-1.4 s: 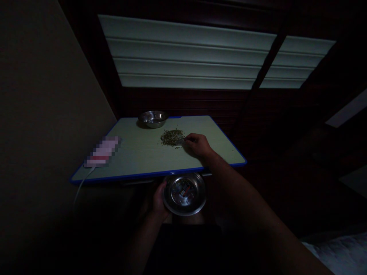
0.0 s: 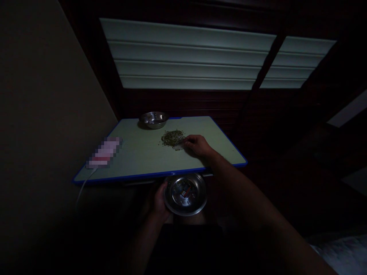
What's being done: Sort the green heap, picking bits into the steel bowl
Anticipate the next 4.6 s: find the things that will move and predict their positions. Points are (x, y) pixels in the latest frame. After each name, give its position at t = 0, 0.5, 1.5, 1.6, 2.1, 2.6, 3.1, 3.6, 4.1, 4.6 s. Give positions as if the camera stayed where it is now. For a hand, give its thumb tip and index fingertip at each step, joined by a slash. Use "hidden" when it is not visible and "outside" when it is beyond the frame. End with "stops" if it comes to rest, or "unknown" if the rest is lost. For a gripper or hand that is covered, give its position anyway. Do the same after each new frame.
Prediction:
clear plastic scraper: (179, 143) (178, 148) (175, 152) (176, 154) (185, 150) (179, 157) (179, 162) stops
right hand: (185, 144)/(182, 142) (184, 147)/(182, 145) (179, 150)/(174, 146) (179, 152)/(174, 148) (191, 150)/(191, 148) (185, 157)/(186, 155) (184, 162)/(184, 159) (185, 163)/(186, 160) (188, 163)/(189, 161) (188, 165)/(189, 162)

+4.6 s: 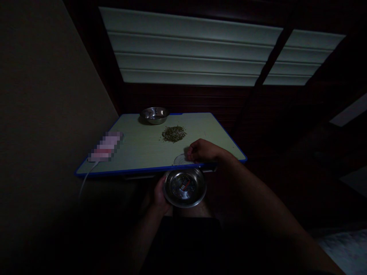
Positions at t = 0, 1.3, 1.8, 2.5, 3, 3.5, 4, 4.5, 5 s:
clear plastic scraper: (181, 160) (183, 136) (183, 137) (184, 134) stops
right hand: (189, 160)/(189, 158) (187, 139)/(187, 139) (188, 138)/(186, 138) (190, 136)/(186, 134) (189, 137)/(186, 136) (191, 136)/(188, 136) stops

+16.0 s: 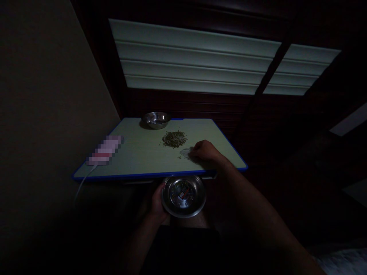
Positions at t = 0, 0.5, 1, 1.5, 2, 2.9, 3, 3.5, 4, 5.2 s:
clear plastic scraper: (186, 153) (178, 158) (177, 164) (178, 166) (177, 166) (183, 143) (186, 140) (184, 143) (186, 141) (183, 142)
right hand: (191, 156)/(193, 154) (182, 159)/(182, 155) (182, 165)/(178, 159) (182, 166)/(180, 161) (182, 166)/(182, 162) (188, 145)/(189, 145) (190, 142)/(191, 142) (191, 145)/(188, 144) stops

